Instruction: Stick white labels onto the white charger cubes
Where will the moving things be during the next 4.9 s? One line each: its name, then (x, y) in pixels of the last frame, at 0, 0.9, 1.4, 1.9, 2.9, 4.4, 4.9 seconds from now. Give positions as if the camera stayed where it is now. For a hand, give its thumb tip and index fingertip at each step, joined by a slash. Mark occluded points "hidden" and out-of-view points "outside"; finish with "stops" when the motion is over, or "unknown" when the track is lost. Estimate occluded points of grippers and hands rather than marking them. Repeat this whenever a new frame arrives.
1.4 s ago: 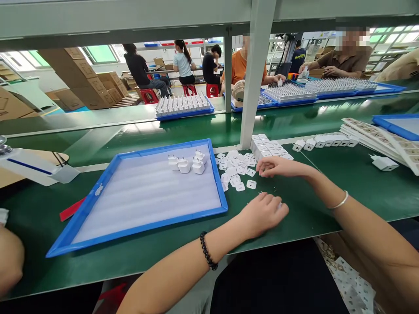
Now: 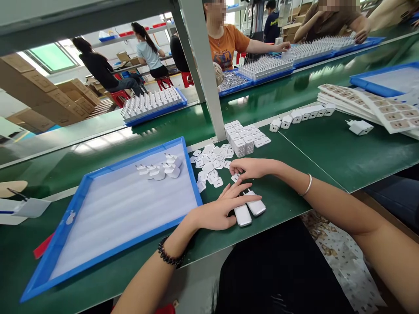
white charger cube: (242, 215) (223, 188) (228, 191) (222, 189) (212, 182) (218, 184) (219, 186)
white charger cube: (255, 204) (226, 173) (234, 181) (230, 174) (224, 173) (227, 174) (228, 175)
white printed label: (236, 177) hidden hidden hidden (231, 169) (226, 174) (227, 175)
left hand: (234, 217)/(262, 200) (225, 199)/(223, 170) (229, 201)/(240, 174) (235, 190)/(228, 162) (233, 183)/(226, 168) stops
right hand: (239, 181)/(235, 176) (235, 177)/(234, 179) (230, 206)/(227, 197) (236, 201)/(231, 197) (231, 174)/(234, 170) (226, 178)/(236, 171) (226, 180)/(236, 170)

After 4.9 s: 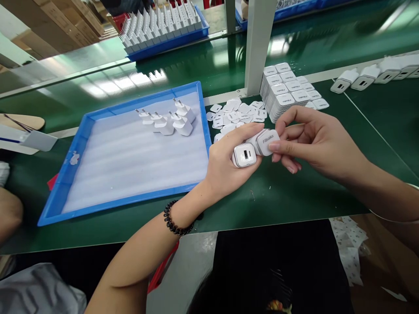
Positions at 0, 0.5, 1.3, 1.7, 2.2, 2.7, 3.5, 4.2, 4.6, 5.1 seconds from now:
white charger cube: (244, 155) (244, 156) (246, 159) (246, 159) (247, 157) (245, 155) (246, 158) (247, 157) (203, 125) (219, 137)
white charger cube: (263, 142) (264, 142) (265, 146) (265, 145) (265, 145) (264, 144) (267, 148) (268, 151) (221, 112) (233, 126)
white printed label: (269, 142) (268, 142) (270, 146) (269, 145) (268, 145) (266, 143) (269, 147) (270, 149) (219, 105) (228, 114)
left hand: (265, 155)/(267, 131) (266, 154)/(267, 132) (265, 158)/(272, 135) (265, 158)/(271, 135) (265, 158)/(269, 135) (268, 156)/(267, 135) (273, 161)/(274, 141) (279, 167)/(275, 143) (232, 117)/(222, 103) (233, 119)/(234, 122)
right hand: (264, 150)/(282, 138) (265, 150)/(285, 133) (271, 150)/(286, 141) (268, 150)/(284, 142) (266, 151)/(286, 144) (260, 151)/(284, 143) (260, 163)/(262, 135) (257, 167)/(263, 145) (254, 135)/(253, 129) (239, 157)/(247, 149)

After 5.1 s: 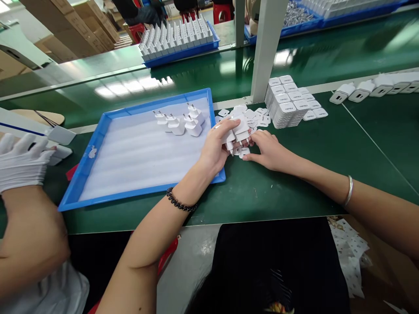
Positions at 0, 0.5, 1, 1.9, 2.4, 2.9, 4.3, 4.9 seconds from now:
white charger cube: (227, 137) (228, 129) (249, 144) (251, 144) (237, 140) (249, 143) (257, 154) (259, 156)
white charger cube: (240, 127) (243, 121) (264, 134) (267, 138) (267, 138) (264, 136) hidden hidden
white printed label: (237, 117) (241, 116) (266, 132) hidden hidden hidden hidden hidden
white printed label: (260, 135) (260, 137) (283, 122) (271, 130) (273, 126) (268, 132) (263, 151) (263, 154)
left hand: (241, 121)/(241, 124) (250, 125)/(246, 119) (269, 148)/(268, 125) (267, 149)/(252, 134) (243, 124)/(242, 120) (271, 152)/(262, 119) (272, 153)/(278, 141) (269, 153)/(277, 144)
right hand: (243, 157)/(251, 150) (257, 141)/(267, 137) (280, 127)/(283, 125) (269, 126)/(276, 133) (270, 124)/(277, 130) (267, 130)/(272, 136) (261, 154)/(273, 159) (259, 158)/(276, 162)

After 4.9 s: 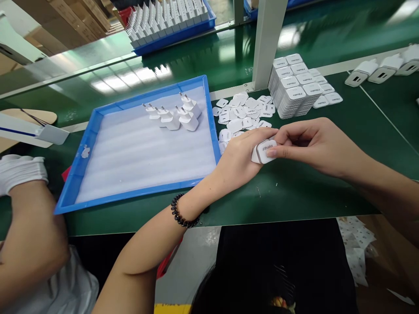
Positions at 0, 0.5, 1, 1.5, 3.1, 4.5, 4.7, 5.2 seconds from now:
white charger cube: (262, 153) (263, 155) (265, 158) (260, 153) hidden (154, 136) stops
white charger cube: hidden hidden (283, 147) (281, 146) hidden (168, 140) stops
pair of white charger cubes: hidden hidden hidden hidden hidden (265, 146) (259, 129) (246, 138)
left hand: (274, 148)/(283, 138) (269, 149)/(282, 138) (286, 157)/(291, 142) (286, 161)/(290, 140) unknown
right hand: (262, 157)/(282, 160) (259, 156)/(295, 158) (264, 149)/(258, 134) (263, 157)/(255, 139) (285, 84)/(273, 84) (249, 153)/(244, 150) (254, 169)/(240, 143) (247, 124)/(247, 123)

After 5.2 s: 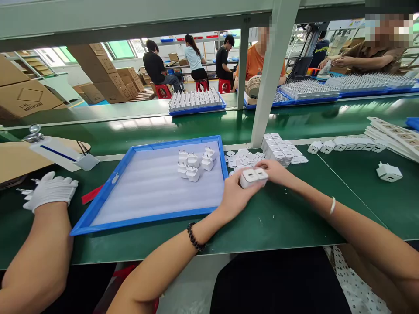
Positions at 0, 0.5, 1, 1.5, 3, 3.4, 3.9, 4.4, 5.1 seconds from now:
pair of white charger cubes: (254, 177) (238, 170) (242, 167) (253, 179) (254, 181) (255, 182) (255, 184) (253, 182) (239, 169)
white printed label: hidden (258, 165) (267, 165) (269, 166) (261, 177) (261, 178) (262, 181) (260, 180) (244, 166)
left hand: (262, 183)/(257, 171) (246, 165)/(242, 161) (254, 171)/(244, 162) (264, 185)/(261, 169) (262, 183)/(261, 170) (263, 184)/(263, 171) (266, 188)/(266, 175) (268, 190)/(263, 175) (254, 174)/(242, 163)
right hand: (252, 169)/(251, 168) (249, 171)/(254, 172) (263, 166)/(265, 167) (268, 165)/(267, 166) (259, 180)/(261, 173) (257, 180)/(262, 172) (258, 177)/(264, 185) (256, 186)/(263, 190) (257, 180)/(258, 175)

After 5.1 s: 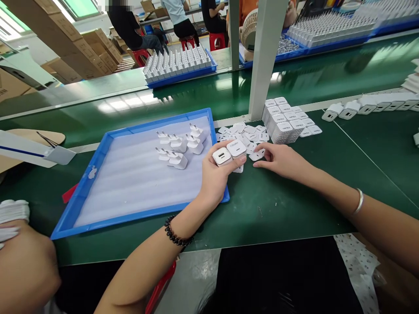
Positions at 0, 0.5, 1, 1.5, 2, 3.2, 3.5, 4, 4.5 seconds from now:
pair of white charger cubes: (229, 153) (241, 159) (249, 166) (251, 169) (252, 170) (255, 172) (259, 178) (257, 173) (259, 176)
white printed label: (236, 148) (249, 155) (256, 159) (257, 161) hidden (263, 166) (269, 170) (266, 169) (269, 174)
white printed label: (257, 154) (263, 147) (255, 172) (250, 173) (249, 173) (250, 175) (253, 181) (248, 176) (249, 179)
left hand: (249, 159)/(233, 144) (256, 166)/(246, 149) (256, 172)/(256, 154) (255, 170)/(259, 158) (255, 170)/(260, 159) (261, 173)/(265, 161) (263, 177)/(272, 168) (271, 179)/(269, 163) (269, 178)/(275, 169)
right hand: (254, 162)/(256, 155) (258, 149)/(266, 147) (252, 175)/(259, 174) (248, 178)/(257, 180) (244, 180)/(260, 182) (247, 174)/(258, 158) (248, 167)/(247, 163) (245, 175)/(247, 163) (248, 182)/(250, 165)

